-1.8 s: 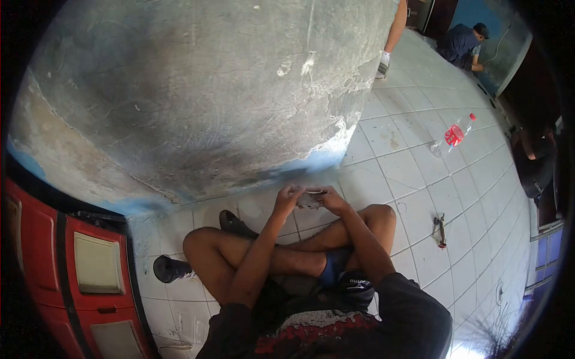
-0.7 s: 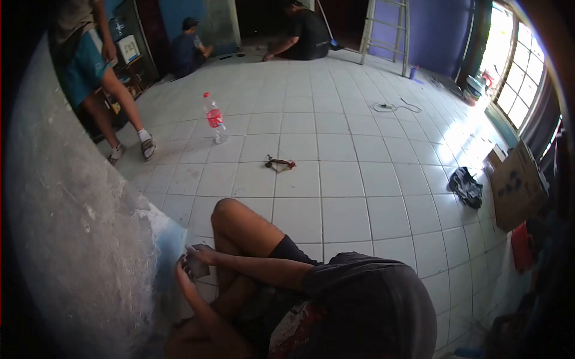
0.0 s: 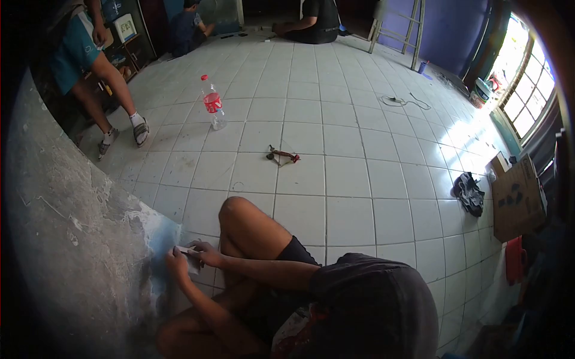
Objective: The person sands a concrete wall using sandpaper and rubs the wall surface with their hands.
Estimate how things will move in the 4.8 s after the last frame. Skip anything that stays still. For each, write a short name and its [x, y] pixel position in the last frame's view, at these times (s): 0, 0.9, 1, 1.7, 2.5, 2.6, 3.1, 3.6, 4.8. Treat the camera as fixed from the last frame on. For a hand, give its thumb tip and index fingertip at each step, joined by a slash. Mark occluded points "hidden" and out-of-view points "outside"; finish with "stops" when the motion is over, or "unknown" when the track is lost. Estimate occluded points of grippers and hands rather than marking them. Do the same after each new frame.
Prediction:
grey sandpaper sheet: [190, 258] [183, 263] [181, 264] [182, 267] [188, 273] stops
left hand: [174, 247]/[174, 246] [169, 253]/[171, 260] [167, 254]/[170, 261] [169, 258]/[172, 263] [175, 268]/[176, 276] [176, 269]/[179, 276] [177, 268]/[182, 270] [183, 271]/[185, 271] [177, 265]/[180, 269]
right hand: [188, 251]/[185, 249] [181, 256]/[184, 256] [181, 257]/[182, 256] [178, 255]/[181, 260] [180, 260]/[186, 267] [183, 262]/[187, 266] [186, 264]/[189, 265] [185, 264]/[188, 264] [184, 256]/[189, 261]

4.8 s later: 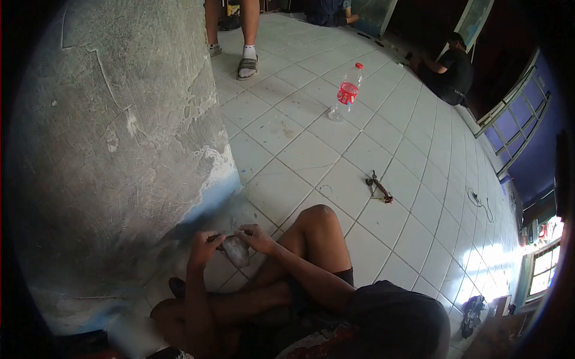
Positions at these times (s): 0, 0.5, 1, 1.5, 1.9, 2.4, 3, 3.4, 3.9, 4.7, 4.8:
grey sandpaper sheet: [235, 250] [237, 250] [230, 256] [230, 254] [232, 255] [225, 237] [230, 232] [228, 225] [234, 238] stops
left hand: [223, 236]/[222, 241] [226, 236]/[226, 239] [223, 243]/[222, 244] [223, 241]/[221, 245] [226, 243]/[225, 242] [212, 225]/[211, 230] [225, 238]/[216, 221] [224, 234]/[217, 226] [225, 232]/[223, 231] [232, 239]/[229, 233] [230, 239]/[228, 232]
right hand: [237, 231]/[237, 237] [236, 234]/[239, 237] [233, 240]/[235, 244] [233, 239]/[235, 241] [232, 239]/[234, 241] [232, 238]/[230, 236] [236, 233]/[238, 231] [239, 228]/[239, 220] stops

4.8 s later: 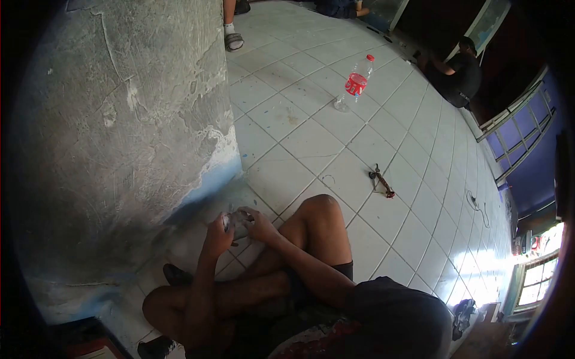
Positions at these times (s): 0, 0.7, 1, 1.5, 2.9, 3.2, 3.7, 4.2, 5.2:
grey sandpaper sheet: [237, 223] [237, 218] [236, 215] [209, 169] [217, 167] [220, 164] [224, 160] [221, 162] [227, 155]
small folded sandpaper piece: hidden hidden [219, 212] [190, 209] [216, 215] [215, 214] [216, 215] stops
left hand: [230, 224]/[228, 217] [229, 222]/[229, 217] [227, 213]/[214, 200] [200, 211]/[191, 205] [222, 221]/[210, 211] [222, 219]/[210, 213] [223, 222]/[213, 214] [225, 223]/[215, 211] [228, 223]/[217, 210]
right hand: [242, 221]/[240, 208] [241, 225]/[241, 203] [238, 217]/[232, 215] [198, 165]/[221, 147] [214, 162]/[230, 151] unknown

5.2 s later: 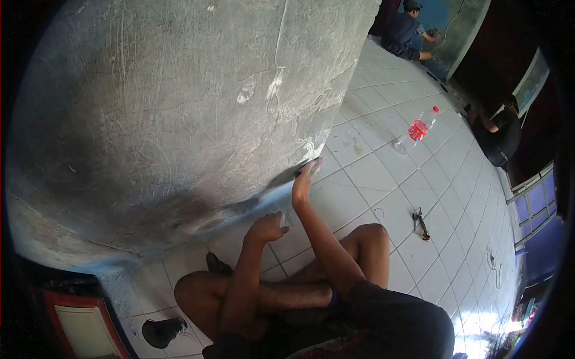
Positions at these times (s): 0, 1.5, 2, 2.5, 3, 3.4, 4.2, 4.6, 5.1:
grey sandpaper sheet: [308, 168] [303, 170] [302, 173] [298, 174] [299, 174] [305, 171] [295, 178] [310, 171] [310, 189]
left hand: [289, 230]/[279, 216] [286, 230]/[281, 220] [289, 229]/[282, 218] [287, 229]/[280, 218] [290, 229]/[283, 217] [289, 229]/[282, 218] [288, 231]/[281, 219] [289, 229]/[281, 217] [277, 218]/[270, 211]
right hand: [305, 164]/[320, 161] [295, 168]/[311, 161] [300, 171]/[313, 165] [300, 171]/[315, 166] [297, 172]/[310, 168] [307, 167]/[310, 170] [291, 177]/[308, 170] [310, 165]/[320, 161] [320, 189]/[312, 185]

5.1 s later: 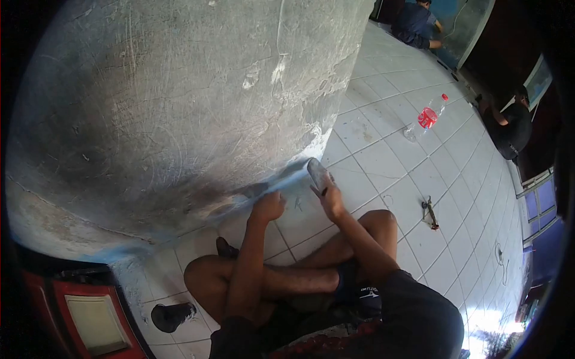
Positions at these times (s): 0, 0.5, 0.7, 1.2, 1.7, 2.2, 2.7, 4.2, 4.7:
grey sandpaper sheet: [318, 174] [301, 208] [309, 185] [293, 173] [300, 165] [309, 161] [309, 156] [306, 135] [304, 134]
left hand: [286, 202]/[279, 196] [301, 203]/[292, 204] [311, 200]/[307, 185] [293, 189]/[300, 169] [299, 180]/[309, 160] [306, 174]/[316, 158] [309, 175]/[316, 156] [309, 160]/[312, 136] [303, 162]/[308, 137]
right hand: [328, 174]/[321, 170] [313, 197]/[303, 199] [339, 176]/[328, 179] [360, 179]/[349, 180] [362, 177]/[351, 179] [359, 175]/[348, 178] [356, 177]/[344, 181] unknown

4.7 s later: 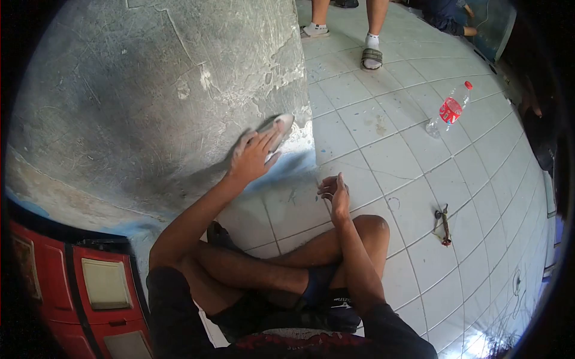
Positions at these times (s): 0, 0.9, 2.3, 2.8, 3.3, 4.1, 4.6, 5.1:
grey sandpaper sheet: [278, 128] [294, 156] [313, 152] [256, 178] [317, 142] [291, 153] [259, 179] [284, 213]
left hand: [277, 157]/[280, 131] [289, 179]/[294, 158] [302, 165]/[312, 152] [246, 193]/[258, 177] [307, 151]/[323, 138] [280, 167]/[294, 152] [254, 194]/[266, 177] [276, 213]/[280, 206]
right hand: [343, 174]/[324, 183] [332, 171]/[318, 182] [336, 173]/[320, 183] [337, 172]/[321, 183] [343, 174]/[329, 183] [325, 173]/[311, 185] [335, 173]/[321, 184] [287, 208]/[287, 202]

